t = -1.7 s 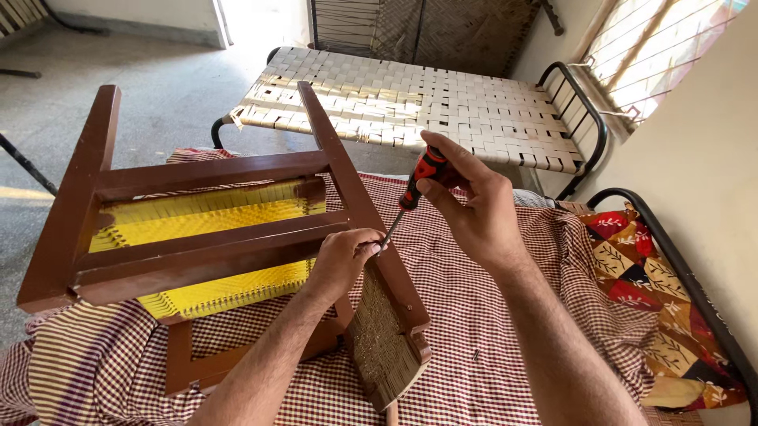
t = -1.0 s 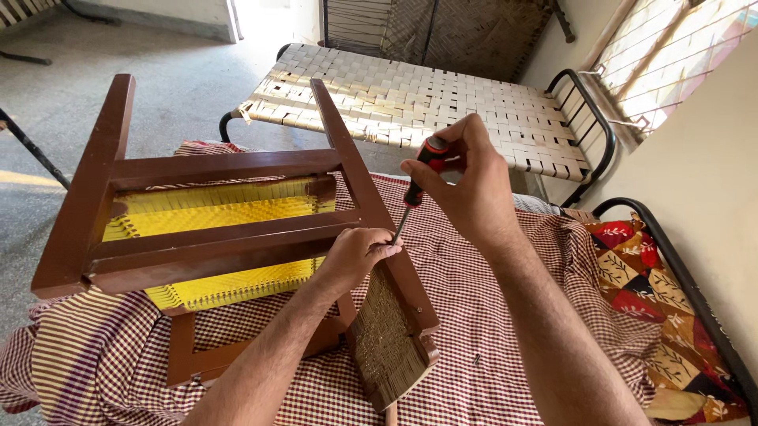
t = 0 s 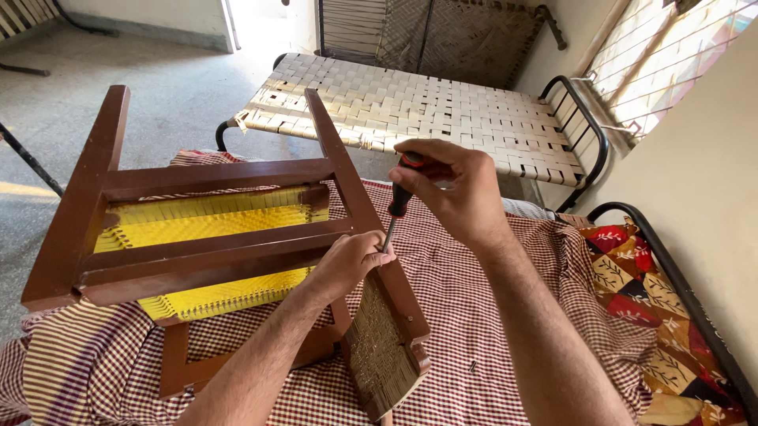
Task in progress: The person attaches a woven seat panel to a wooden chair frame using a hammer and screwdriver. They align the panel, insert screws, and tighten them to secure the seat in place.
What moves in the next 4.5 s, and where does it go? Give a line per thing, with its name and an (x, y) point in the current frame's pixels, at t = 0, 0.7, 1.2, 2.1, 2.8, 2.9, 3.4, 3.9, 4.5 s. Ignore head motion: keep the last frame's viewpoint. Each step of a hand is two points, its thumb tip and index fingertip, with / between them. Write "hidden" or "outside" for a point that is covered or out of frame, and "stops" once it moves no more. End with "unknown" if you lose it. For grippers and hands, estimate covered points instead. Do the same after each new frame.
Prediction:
red and black screwdriver: (402, 196) (392, 199) (387, 197) (402, 196) (452, 208) (458, 221) (454, 238) (439, 239) (440, 237)
left hand: (393, 255)/(391, 255) (395, 256)/(390, 257) (391, 203)/(381, 179) (378, 242)/(383, 233) (424, 284)/(428, 276) (428, 293)/(431, 283) (421, 297)/(418, 296) (414, 303)/(413, 299) (419, 306)/(411, 306)
right hand: (400, 176)/(400, 152) (389, 186)/(394, 148) (391, 187)/(391, 147) (409, 177)/(407, 142) (450, 208)/(477, 144) (454, 219)/(475, 155) (464, 229)/(474, 162) (456, 231)/(461, 169) (443, 227)/(447, 171)

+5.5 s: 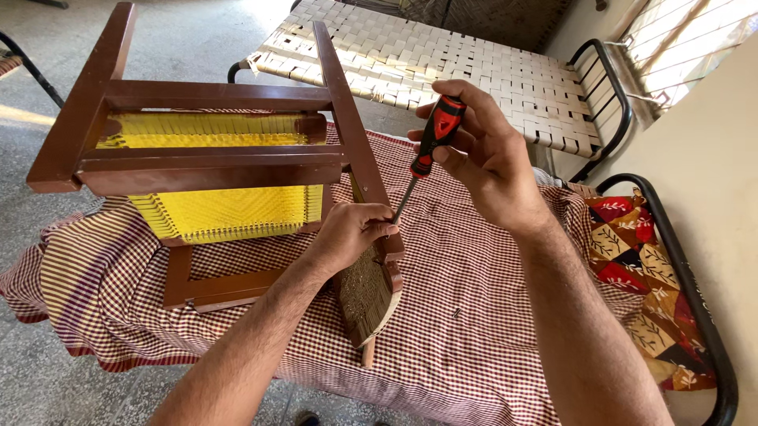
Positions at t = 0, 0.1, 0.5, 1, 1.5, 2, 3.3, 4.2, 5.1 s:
red and black screwdriver: (425, 155) (425, 155) (424, 153) (421, 154) (420, 159) (423, 164) (438, 175) (435, 168) (417, 166)
left hand: (395, 229)/(396, 226) (396, 228)/(397, 224) (396, 228)/(395, 222) (398, 230)/(396, 228) (401, 231)/(393, 236) (399, 230)/(393, 236) (395, 251)/(390, 228) (397, 252)/(392, 233) (399, 255)/(391, 239)
right hand: (441, 145)/(437, 88) (440, 146)/(437, 88) (441, 144)/(438, 87) (437, 131)/(430, 91) (415, 145)/(436, 103) (431, 145)/(437, 95) (442, 173)/(434, 155) (439, 168)/(431, 147) (406, 162)/(423, 141)

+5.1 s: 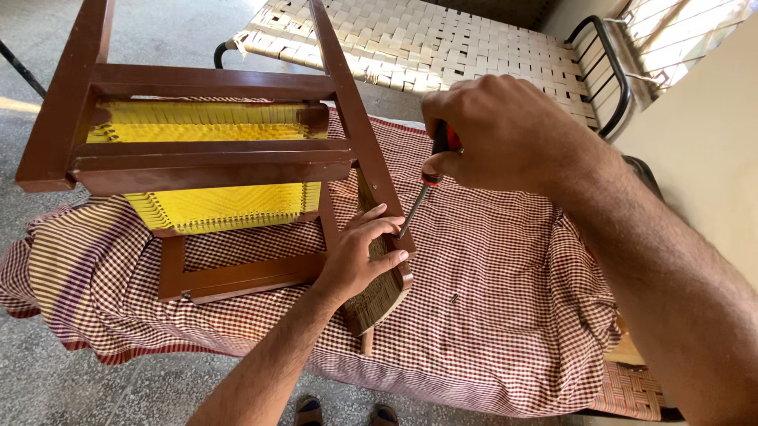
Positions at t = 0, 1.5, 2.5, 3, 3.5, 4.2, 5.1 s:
red and black screwdriver: (434, 169) (434, 310) (425, 321) (420, 327) (420, 327) hidden hidden
wooden chair with yellow woven seat: (232, 169) (232, 169) (239, 185) (240, 160) (232, 155) (228, 109) (232, 78)
left hand: (407, 257)/(398, 239) (394, 327)/(373, 283) (353, 334)/(347, 298) (339, 313)/(338, 315) (340, 282)/(373, 289) (342, 217)/(363, 224) (327, 130)/(355, 147)
right hand: (422, 165)/(440, 143) (430, 315)/(440, 305) (397, 262)/(410, 228) (388, 209)/(395, 171) (369, 150)/(372, 105) (353, 97)/(370, 55) (341, 150)/(363, 129)

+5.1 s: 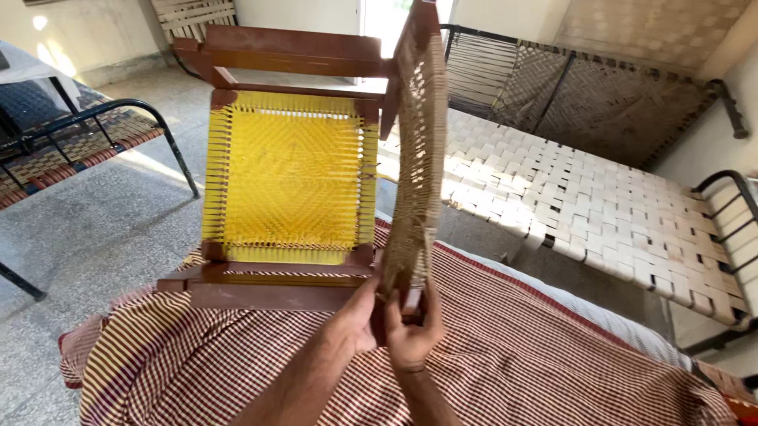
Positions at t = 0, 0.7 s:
wooden chair with yellow woven seat: (308, 178) (298, 163)
left hand: (384, 262)/(416, 290) (289, 260)/(295, 242)
right hand: (396, 293)/(429, 273) (394, 219)/(417, 190)

